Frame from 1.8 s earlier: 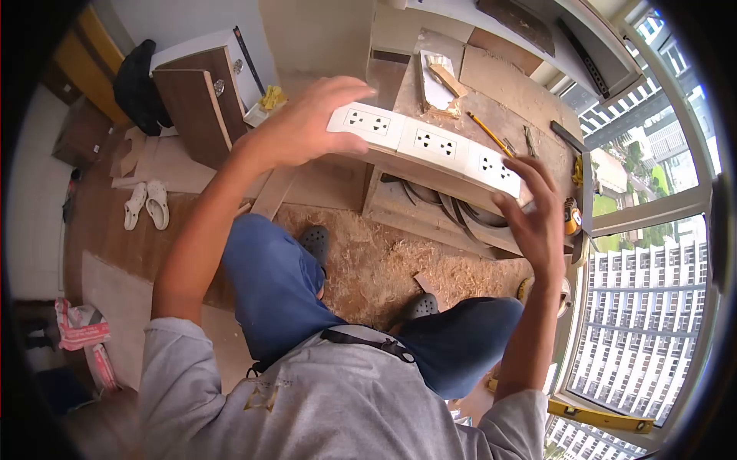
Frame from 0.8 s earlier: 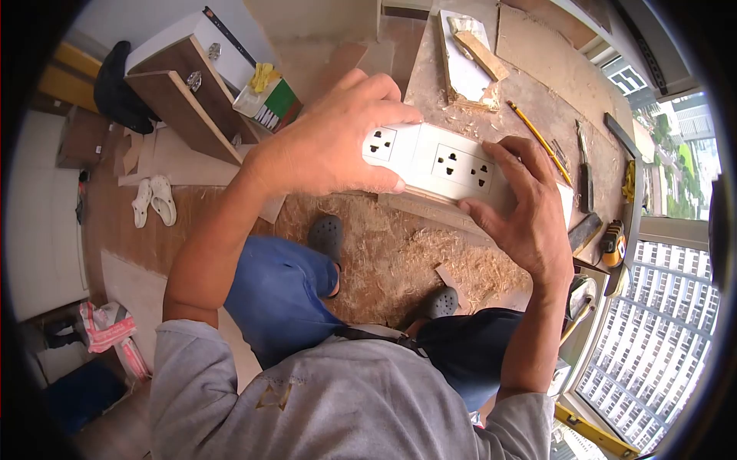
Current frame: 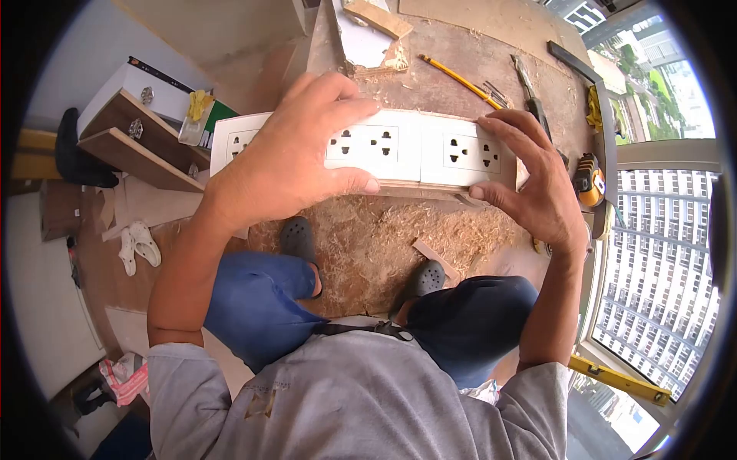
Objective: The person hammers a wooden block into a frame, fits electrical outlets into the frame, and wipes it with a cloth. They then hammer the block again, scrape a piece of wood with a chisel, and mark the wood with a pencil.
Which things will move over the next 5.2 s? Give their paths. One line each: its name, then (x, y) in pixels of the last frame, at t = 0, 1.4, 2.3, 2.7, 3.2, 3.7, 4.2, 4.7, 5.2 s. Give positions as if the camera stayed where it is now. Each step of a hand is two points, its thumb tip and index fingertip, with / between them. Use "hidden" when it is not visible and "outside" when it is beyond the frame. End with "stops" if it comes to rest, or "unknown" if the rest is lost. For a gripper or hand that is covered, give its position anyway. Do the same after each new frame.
white electrical outlet: (468, 152) (470, 154) (457, 148) (447, 155) (439, 149) (443, 147) (474, 156) stops
white electrical outlet: (244, 143) (244, 143) (251, 145) (253, 147) (250, 148) (263, 149) (249, 154) stops
left hand: (364, 185)/(374, 105) (368, 181)/(372, 105) (227, 183)/(228, 110) (230, 182)/(233, 117) (235, 180)/(234, 112) (301, 184)/(295, 107) (283, 188)/(272, 88) (233, 176)/(231, 117) (249, 178)/(241, 115)
right hand: (475, 188)/(486, 121) (469, 189)/(485, 121) (415, 185)/(418, 106) (408, 182)/(408, 107) (405, 177)/(410, 108) (404, 176)/(413, 109) (520, 175)/(538, 113) (502, 191)/(513, 133) (499, 187)/(504, 139)

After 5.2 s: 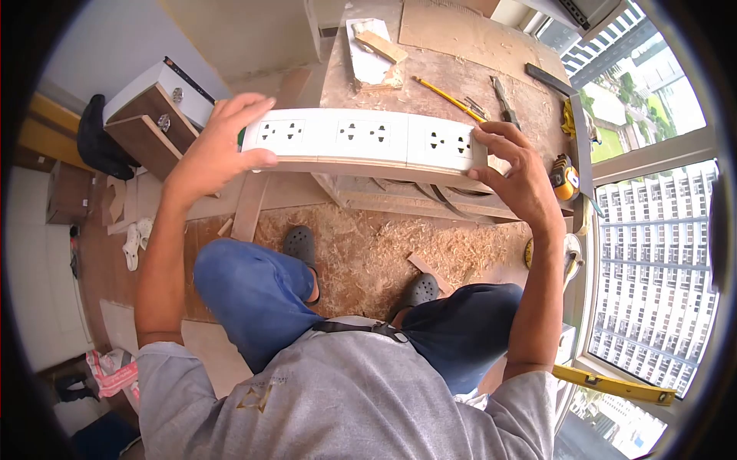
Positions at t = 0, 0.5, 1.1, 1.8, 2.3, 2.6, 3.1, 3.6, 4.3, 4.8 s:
left hand: (275, 152)/(274, 106) (369, 155)/(373, 105) (396, 165)/(398, 105) (396, 161)/(408, 108) (290, 104)/(287, 46) (253, 156)/(245, 114) (276, 155)/(264, 99) (319, 155)/(315, 106) (317, 160)/(321, 104) (386, 165)/(389, 98)
right hand: (472, 170)/(474, 132) (471, 169)/(475, 130) (468, 170)/(475, 128) (467, 170)/(473, 128) (528, 168)/(540, 133) (471, 163)/(477, 121) (461, 167)/(467, 124) (461, 166)/(467, 123) (465, 172)/(467, 127) (433, 165)/(445, 111)

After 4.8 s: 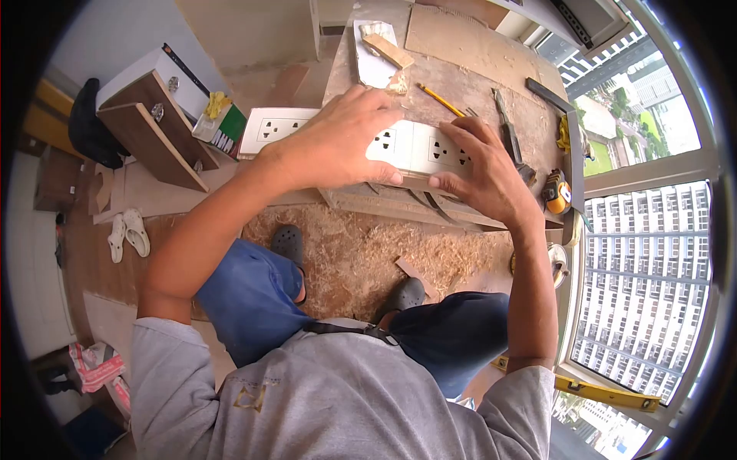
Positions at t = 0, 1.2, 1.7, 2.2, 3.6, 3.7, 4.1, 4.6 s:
white electrical outlet: (279, 129) (279, 129) (279, 129) (307, 132) (267, 123) stops
left hand: (389, 172)/(396, 105) (394, 174)/(407, 115) (375, 151)/(388, 94) (331, 154)/(344, 112) (374, 163)/(386, 109) (376, 164)/(387, 110) (371, 156)/(388, 111) (370, 156)/(382, 111)
right hand: (435, 175)/(450, 122) (429, 176)/(442, 125) (514, 197)/(527, 159) (514, 188)/(515, 163) (464, 179)/(473, 135) stops

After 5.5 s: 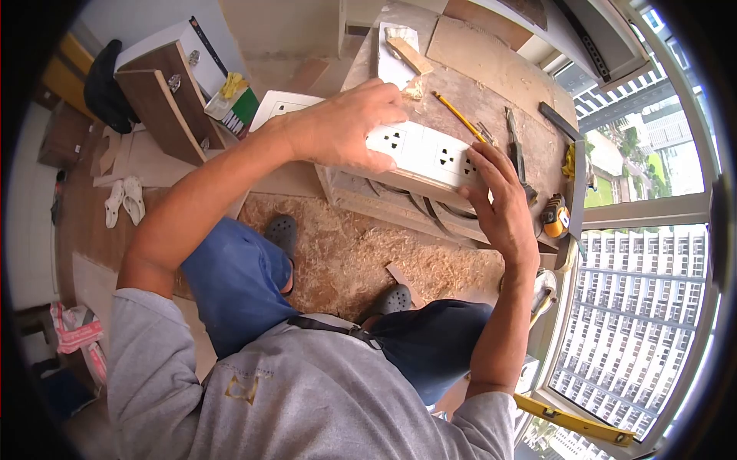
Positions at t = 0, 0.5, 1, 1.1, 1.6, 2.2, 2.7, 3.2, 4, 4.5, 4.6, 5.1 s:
white electrical outlet: (455, 161) (454, 161) (458, 164) (458, 163) (459, 159) (494, 122) (532, 138) (490, 60) (501, 74) stops
white electrical outlet: (385, 137) (383, 138) (381, 136) (380, 137) (381, 135) (382, 133) (388, 134) (391, 138) (460, 50) (465, 46) stops
white electrical outlet: (284, 108) (284, 108) (284, 108) (284, 108) (284, 108) (284, 108) (284, 108) (284, 108) (284, 108) (284, 108) (297, 118) (302, 116)
left hand: (384, 157)/(402, 115) (381, 163)/(398, 113) (374, 163)/(395, 112) (373, 161)/(394, 111) (378, 158)/(404, 109) (386, 150)/(406, 105) (380, 161)/(403, 109) (384, 158)/(397, 114) (483, 60)/(458, 31) (284, 137)/(304, 94) stops
right hand: (465, 186)/(473, 150) (459, 186)/(467, 145) (463, 184)/(471, 134) (462, 187)/(468, 137) (462, 185)/(463, 131) (504, 144)/(489, 100) (572, 136)/(524, 98) (481, 66)/(499, 51) (562, 192)/(570, 167) (545, 216)/(551, 189) (535, 222)/(541, 195) (509, 203)/(514, 180)

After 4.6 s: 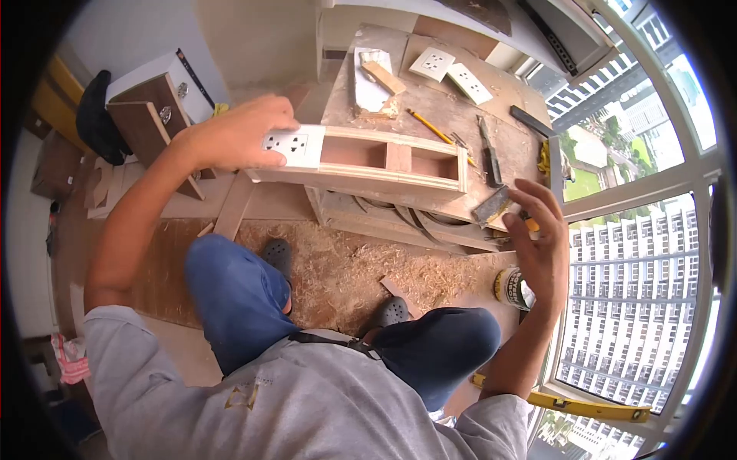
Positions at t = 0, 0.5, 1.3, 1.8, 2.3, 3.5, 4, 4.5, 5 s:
white electrical outlet: (287, 144) (291, 142) (467, 89) (454, 95) (441, 96) stops
yellow cloth: (544, 156) (544, 156) (544, 156) (555, 146) (566, 137) (405, 155) (406, 132) (398, 166) (401, 141)
metal try square with black handle: (554, 148) (554, 148) (554, 148) (542, 127) (531, 137) stops
left hand: (279, 159)/(294, 121) (277, 163)/(291, 124) (461, 98)/(458, 70) (464, 104)/(456, 81) (346, 191)/(353, 117) (350, 179)/(351, 123) stops
right hand: (509, 215)/(512, 191) (481, 202)/(484, 180) (580, 158)/(578, 160) (546, 144)/(547, 150) (567, 126)/(566, 125) (403, 154)/(407, 145) (406, 134)/(412, 134) (397, 163)/(403, 160) (403, 143)/(406, 140)

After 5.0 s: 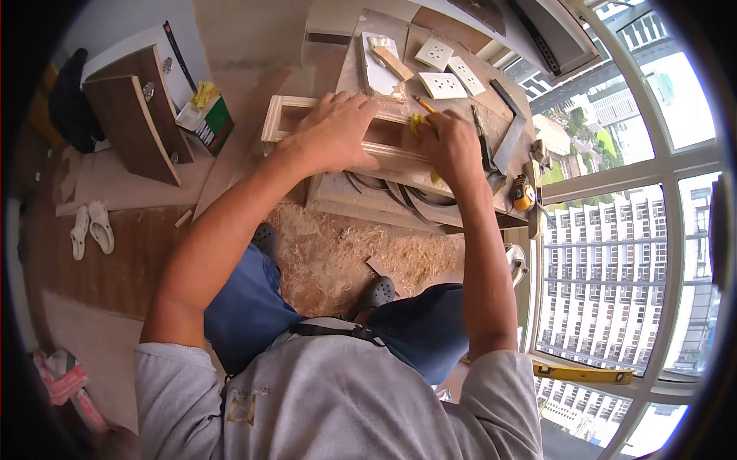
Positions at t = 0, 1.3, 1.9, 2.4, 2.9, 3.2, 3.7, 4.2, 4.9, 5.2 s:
long plywood box frame: (368, 135) (368, 134) (367, 133) (377, 135) (382, 137) stops
yellow cloth: (419, 124) (417, 118) (424, 122) (431, 135) (501, 143) (518, 141) (440, 164) (458, 161) (437, 167) (458, 156)
left hand: (371, 158)/(373, 104) (373, 160)/(374, 99) (372, 159)/(373, 101) (373, 160)/(379, 101) (369, 163)/(380, 103) (364, 155)/(390, 96) (371, 163)/(395, 101) (367, 155)/(396, 102) (366, 155)/(394, 103) (369, 151)/(390, 98)
right hand: (423, 126)/(424, 124) (419, 118)/(422, 115) (441, 125)/(436, 118) (432, 131)/(438, 129) (511, 139)/(506, 131) (529, 141)/(523, 132) (451, 167)/(449, 151) (467, 164)/(461, 153) (449, 173)/(445, 163) (463, 163)/(461, 143)

